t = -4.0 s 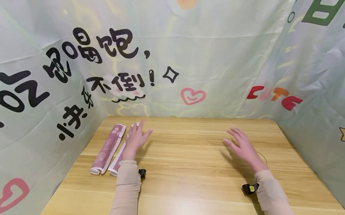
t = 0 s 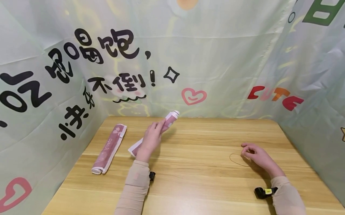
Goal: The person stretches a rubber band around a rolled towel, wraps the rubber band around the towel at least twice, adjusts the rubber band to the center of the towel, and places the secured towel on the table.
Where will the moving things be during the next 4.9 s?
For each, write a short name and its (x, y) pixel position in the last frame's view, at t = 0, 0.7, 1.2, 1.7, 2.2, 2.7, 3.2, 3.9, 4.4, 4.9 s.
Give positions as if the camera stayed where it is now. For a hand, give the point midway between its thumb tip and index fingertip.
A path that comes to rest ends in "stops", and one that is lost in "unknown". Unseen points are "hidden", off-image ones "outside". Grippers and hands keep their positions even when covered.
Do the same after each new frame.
rolled pink towel with white trim: (155, 134) (164, 135) (167, 135) (169, 136) (171, 136) (174, 137) (177, 138) (180, 140) stops
thin brown rubber band: (239, 159) (236, 155) (233, 143) (226, 135) (220, 133) (214, 133) (211, 131) (205, 130) (201, 133) (198, 135)
left hand: (166, 126) (177, 129) (180, 131) (181, 131) (184, 132) (186, 133) (189, 134) (193, 139) stops
right hand: (246, 154) (243, 146) (235, 137) (232, 133) (227, 128) (221, 128) (216, 127) (206, 130) (203, 132) (200, 135)

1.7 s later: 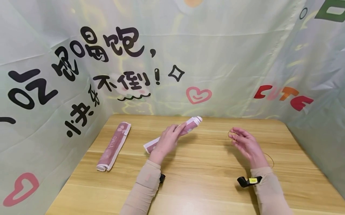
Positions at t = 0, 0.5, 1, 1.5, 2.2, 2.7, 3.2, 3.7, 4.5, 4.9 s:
rolled pink towel with white trim: (173, 135) (176, 135) (178, 136) (181, 137) (185, 139) (185, 139) (184, 140) (183, 143) (181, 145) (180, 146)
thin brown rubber band: (232, 136) (226, 133) (219, 133) (216, 131) (210, 130) (206, 132) (203, 134) (201, 134) (200, 136) (198, 136)
left hand: (186, 130) (189, 131) (190, 132) (193, 134) (197, 138) (197, 139) (196, 137) (195, 140) (200, 140) (200, 140)
right hand: (238, 133) (233, 128) (227, 128) (221, 127) (211, 130) (208, 132) (205, 135) (203, 136) (201, 137) (199, 137)

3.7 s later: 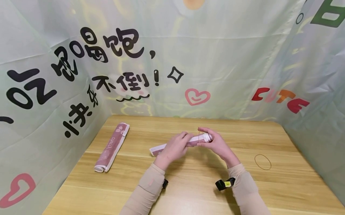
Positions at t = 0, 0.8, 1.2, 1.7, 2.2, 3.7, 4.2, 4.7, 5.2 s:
rolled pink towel with white trim: (182, 144) (180, 146) (179, 147) (179, 144) (176, 141) (171, 138) (171, 138) (172, 140) (175, 140)
thin brown rubber band: (200, 136) (198, 137) (196, 137) (196, 139) (193, 132) (189, 128) (192, 128) (193, 132) (196, 138)
left hand: (194, 141) (199, 141) (199, 141) (197, 138) (191, 131) (185, 127) (188, 128) (191, 132) (197, 140)
right hand: (202, 137) (199, 138) (198, 138) (198, 138) (196, 141) (208, 134) (209, 129) (201, 130) (196, 137)

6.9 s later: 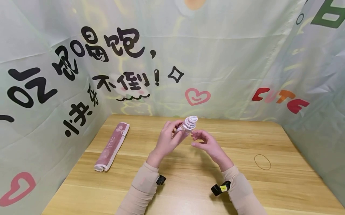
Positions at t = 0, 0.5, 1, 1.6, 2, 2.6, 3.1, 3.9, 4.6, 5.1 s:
rolled pink towel with white trim: (182, 134) (188, 135) (197, 138) (206, 139) (206, 140) (203, 141) (201, 138) (201, 138) (203, 141) (206, 142)
thin brown rubber band: (188, 127) (182, 122) (181, 125) (182, 132) (183, 136) (185, 138) (183, 138) (188, 140) (195, 141) (193, 140)
left hand: (186, 126) (185, 124) (181, 123) (185, 131) (186, 136) (185, 137) (184, 135) (188, 141) (190, 141) (191, 138)
right hand: (195, 139) (193, 141) (204, 141) (210, 141) (211, 141) (193, 143) (188, 142) (194, 143) (204, 141) (202, 139)

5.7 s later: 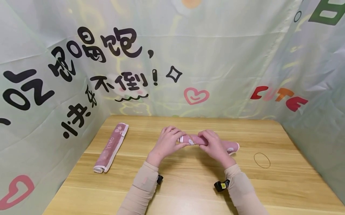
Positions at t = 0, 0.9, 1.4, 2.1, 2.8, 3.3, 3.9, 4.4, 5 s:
rolled pink towel with white trim: (208, 143) (206, 145) (206, 145) (204, 143) (202, 142) (203, 141) (204, 141) (203, 141) (197, 141)
thin brown rubber band: (191, 140) (190, 141) (193, 141) (198, 139) (197, 138) (199, 139) (195, 138) (193, 140) (191, 139)
right hand: (202, 141) (195, 142) (200, 141) (210, 139) (203, 139) (206, 143) (205, 141) (202, 142) (201, 142)

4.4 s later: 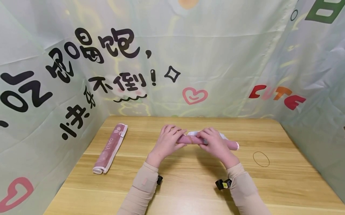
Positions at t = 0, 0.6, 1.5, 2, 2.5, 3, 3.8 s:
rolled pink towel with white trim: (202, 141) (196, 140) (196, 143) (195, 142) (195, 139) stops
left hand: (189, 139) (188, 139) (193, 142) (192, 142) (185, 138) (184, 137) (183, 135)

